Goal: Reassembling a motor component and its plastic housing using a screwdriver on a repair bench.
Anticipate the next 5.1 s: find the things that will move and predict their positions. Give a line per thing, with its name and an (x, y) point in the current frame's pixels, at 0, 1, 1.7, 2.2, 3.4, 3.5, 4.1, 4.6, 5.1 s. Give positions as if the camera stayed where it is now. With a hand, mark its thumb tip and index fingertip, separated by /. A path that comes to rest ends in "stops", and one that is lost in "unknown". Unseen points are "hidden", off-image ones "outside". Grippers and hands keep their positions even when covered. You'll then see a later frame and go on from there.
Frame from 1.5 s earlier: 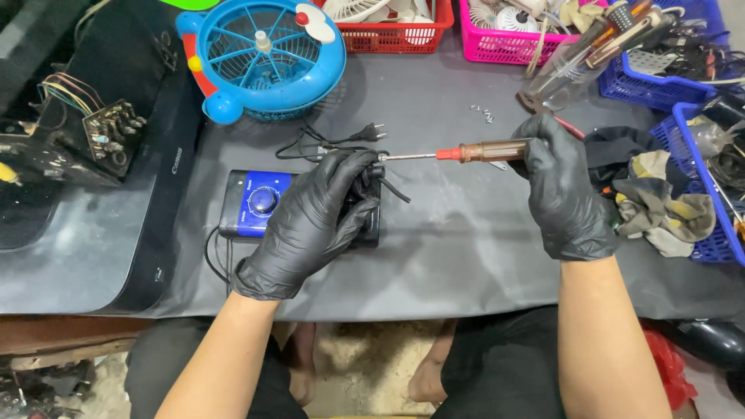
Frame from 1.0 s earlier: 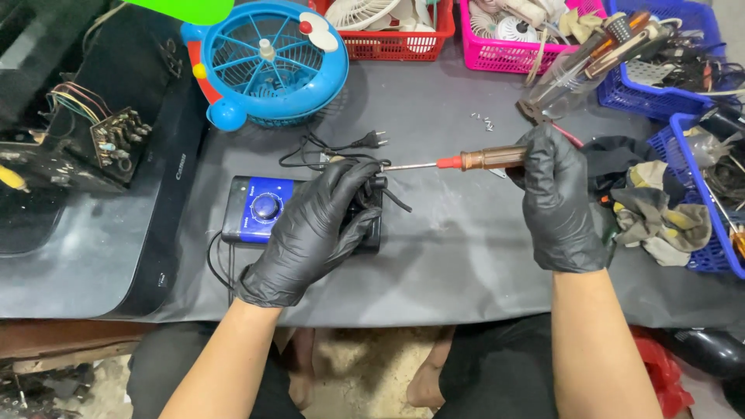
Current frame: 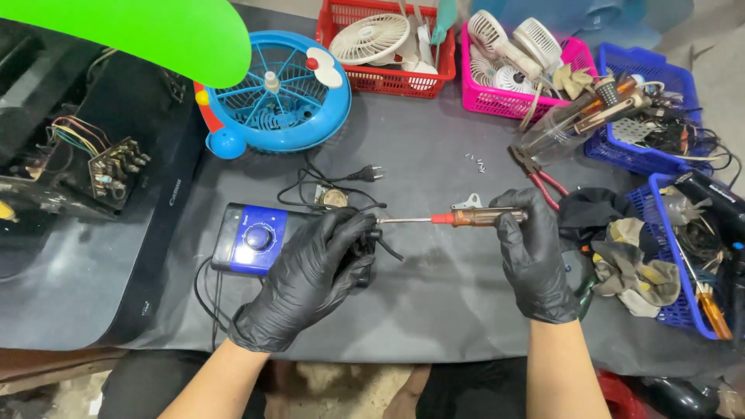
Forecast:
black appliance base with blue dial panel: (292, 242) (288, 243) (286, 247) (281, 243) (274, 252) (273, 251) (275, 250) (284, 250) (294, 251)
left hand: (369, 260)/(377, 216) (364, 257)/(373, 212) (365, 252)/(369, 204) (365, 255)/(361, 220) (364, 258)/(356, 214) (364, 258)/(355, 215) (368, 257)/(356, 212) stops
right hand: (506, 209)/(499, 205) (526, 207)/(501, 220) (516, 212)/(506, 218) (481, 221)/(482, 223) (491, 202)/(488, 226) (488, 196)/(483, 221) (488, 195)/(485, 219) (494, 197)/(489, 223) (492, 193)/(493, 222)

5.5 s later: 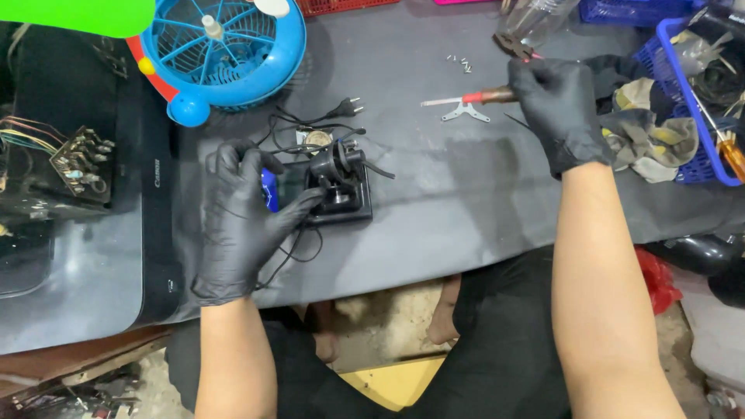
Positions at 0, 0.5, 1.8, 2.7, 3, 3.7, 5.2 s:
screwdriver with brown handle and red collar: (483, 97) (471, 119) (467, 120) (390, 143) (375, 150) (378, 152) (383, 166)
black appliance base with blue dial panel: (298, 192) (301, 194) (295, 173) (262, 164) (275, 166) (286, 167) (284, 174)
left hand: (319, 195)/(275, 176) (352, 220)/(326, 146) (202, 170)/(250, 125) (237, 198)/(265, 167) (239, 196)/(268, 166) (240, 199)/(269, 168) (210, 155)/(265, 114)
right hand: (518, 61)/(524, 97) (474, 98)/(478, 107) (474, 96)/(476, 114) (416, 140)/(418, 129) (398, 149)/(397, 135) (394, 158)/(392, 140) (386, 171)/(395, 159)

